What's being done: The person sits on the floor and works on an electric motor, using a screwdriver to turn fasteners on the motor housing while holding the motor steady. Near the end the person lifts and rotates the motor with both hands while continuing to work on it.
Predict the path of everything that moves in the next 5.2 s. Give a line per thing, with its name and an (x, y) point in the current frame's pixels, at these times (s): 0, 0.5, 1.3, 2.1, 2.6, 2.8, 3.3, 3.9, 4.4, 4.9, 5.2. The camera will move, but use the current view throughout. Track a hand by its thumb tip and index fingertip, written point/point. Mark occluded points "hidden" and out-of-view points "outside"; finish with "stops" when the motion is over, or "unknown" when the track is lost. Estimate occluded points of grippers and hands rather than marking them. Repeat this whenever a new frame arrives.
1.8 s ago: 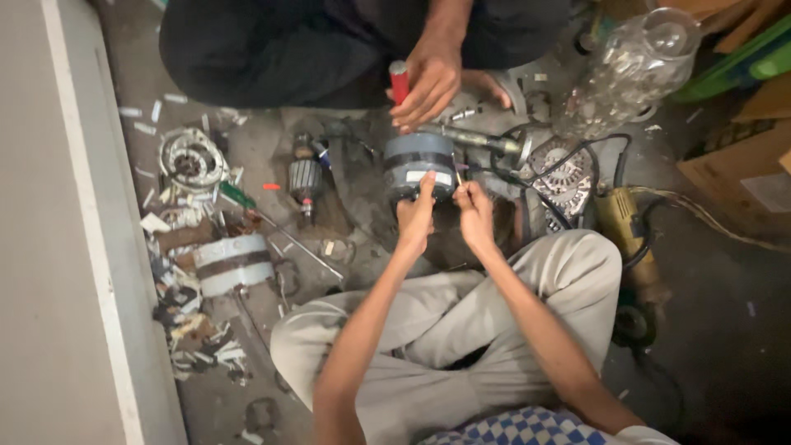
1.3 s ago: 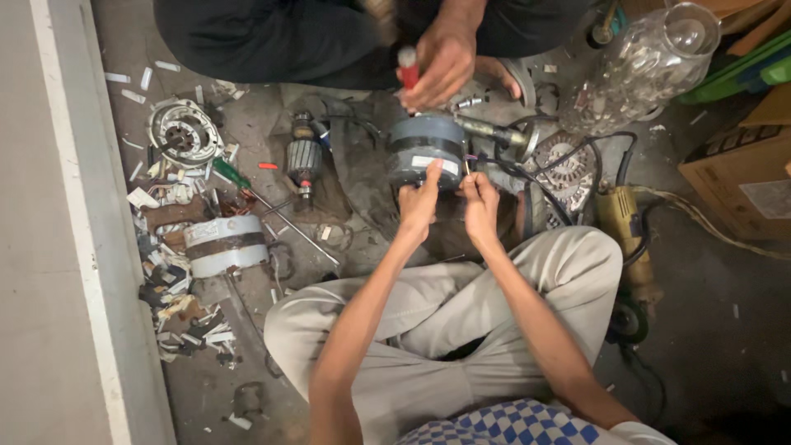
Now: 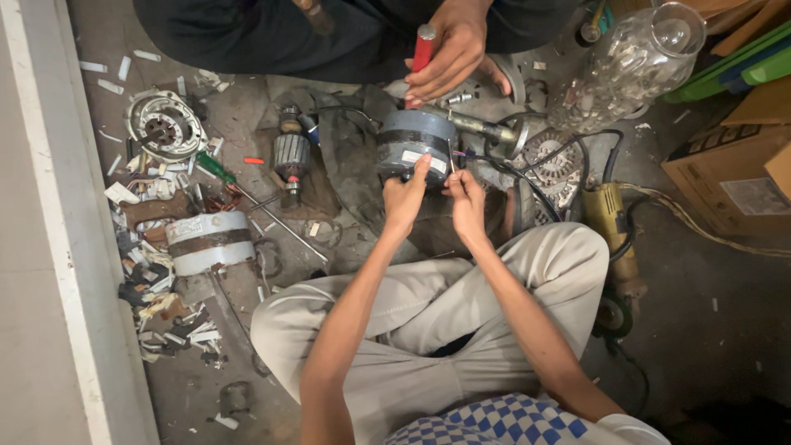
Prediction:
left hand: (426, 159)/(423, 174) (426, 159)/(421, 169) (425, 161)/(423, 167) (425, 159)/(424, 169) (424, 160)/(423, 169) (423, 160)/(422, 168) (423, 158)/(421, 170) (418, 159)/(425, 175) (419, 159)/(426, 182) (418, 158)/(426, 175) (400, 156)/(421, 192)

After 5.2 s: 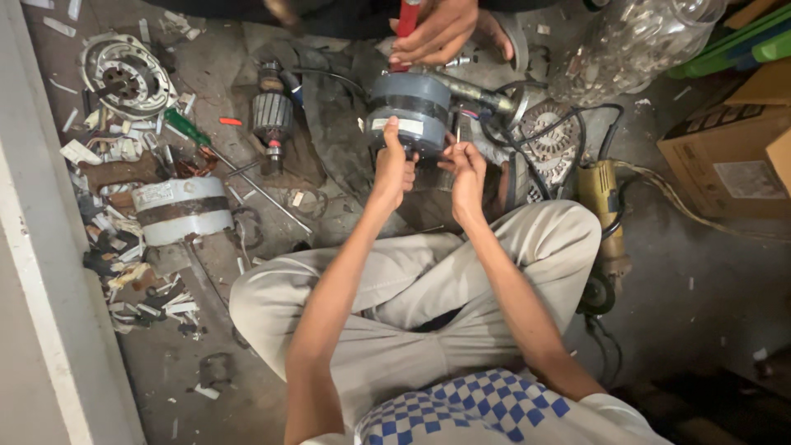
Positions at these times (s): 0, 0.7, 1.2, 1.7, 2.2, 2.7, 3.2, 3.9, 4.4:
left hand: (390, 121)/(411, 162) (389, 119)/(411, 161) (385, 122)/(409, 163) (426, 135)/(413, 153) (429, 132)/(423, 147) (431, 132)/(418, 155) (412, 119)/(414, 155) stops

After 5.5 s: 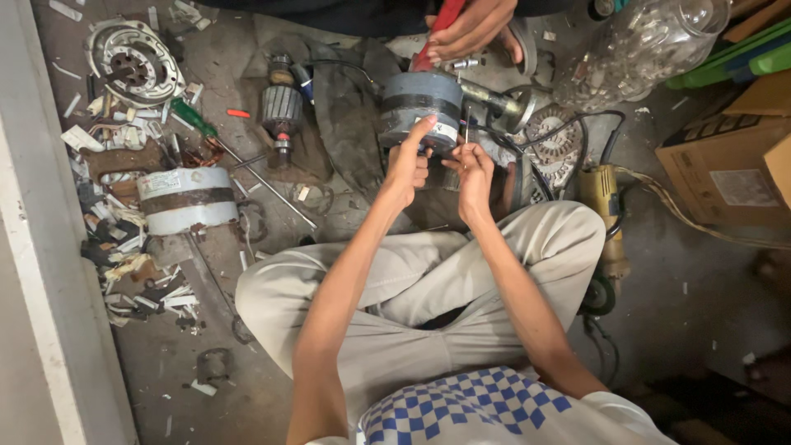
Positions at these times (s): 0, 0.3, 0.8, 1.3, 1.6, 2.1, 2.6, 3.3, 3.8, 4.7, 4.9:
left hand: (430, 120)/(425, 152) (429, 119)/(425, 154) (420, 119)/(421, 157) (417, 116)/(425, 155) (416, 120)/(425, 157) (408, 125)/(422, 158) (400, 128)/(418, 151) (405, 120)/(421, 156) (403, 121)/(421, 156) (406, 119)/(421, 152) (416, 118)/(418, 149)

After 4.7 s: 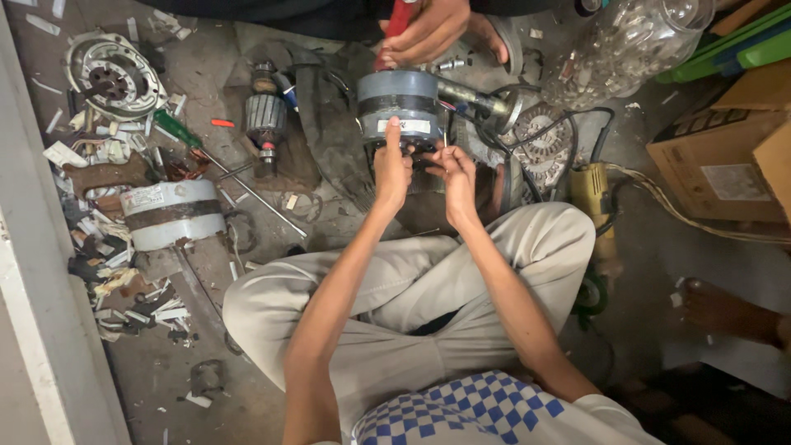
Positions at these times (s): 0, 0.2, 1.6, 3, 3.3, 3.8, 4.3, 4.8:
left hand: (392, 122)/(410, 154) (402, 121)/(406, 152) (431, 129)/(430, 127) (437, 134)/(431, 140) (437, 133)/(434, 137) (437, 134)/(428, 147) (436, 132)/(426, 147) (435, 132)/(428, 141)

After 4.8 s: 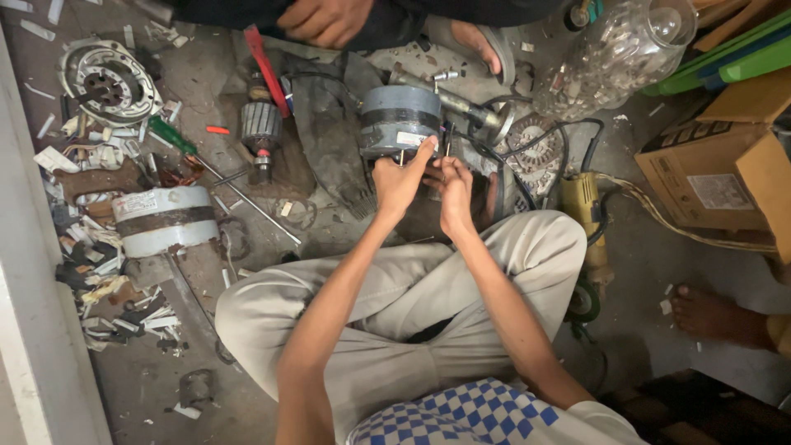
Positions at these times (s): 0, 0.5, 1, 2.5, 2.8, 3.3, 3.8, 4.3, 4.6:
grey electric motor with white label: (400, 121) (399, 120) (392, 120) (377, 102) (370, 107) (383, 109) (383, 109) (382, 114) (384, 115)
thin metal rod tool: (446, 150) (446, 149) (447, 146) (419, 135) (394, 141) (426, 140) (413, 164) stops
left hand: (430, 141)/(423, 150) (429, 140)/(422, 151) (398, 139)/(398, 164) (364, 108)/(396, 138) (373, 112)/(384, 143) (356, 156)/(335, 148) (346, 157)/(334, 151) (364, 157)/(369, 155) (335, 154)/(366, 153)
right hand: (446, 161)/(438, 164) (447, 160)/(439, 163) (448, 157)/(438, 163) (412, 148)/(405, 144) (389, 155)/(384, 152) (418, 147)/(412, 142) (413, 179)/(403, 178) (416, 188)/(404, 179) (410, 182)/(400, 181)

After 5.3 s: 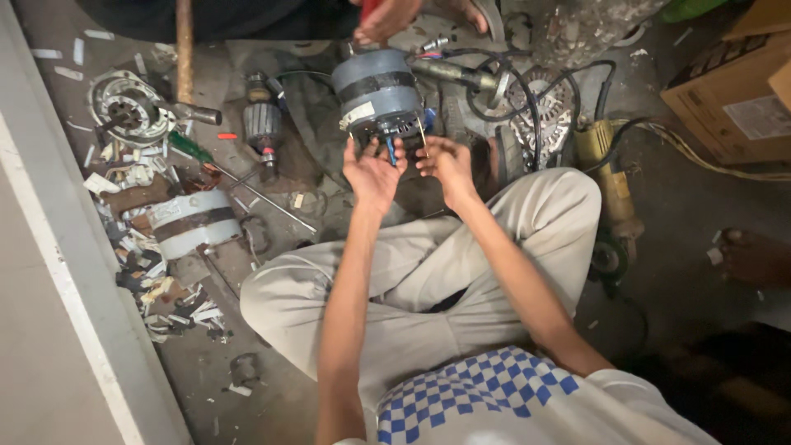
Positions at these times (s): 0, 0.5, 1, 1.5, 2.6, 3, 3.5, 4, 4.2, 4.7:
grey electric motor with white label: (377, 93) (378, 93) (379, 95) (384, 93) (382, 102) (372, 112) (377, 113) (386, 103) stops
left hand: (348, 136)/(378, 141) (352, 138)/(388, 138) (354, 136)/(388, 135) (355, 130)/(388, 134) (387, 149)/(355, 133) (357, 148)/(330, 126) (334, 141)/(337, 119) (369, 164)/(365, 155) (429, 205)/(417, 185) (424, 182)/(417, 172)
right hand: (431, 145)/(423, 140) (428, 148)/(422, 140) (430, 144)/(424, 138) (427, 139)/(419, 135) (396, 195)/(397, 183) (394, 196)/(394, 191) (392, 202)/(405, 204) (392, 205)/(398, 199) (388, 205)/(387, 197) (388, 199)/(379, 189)

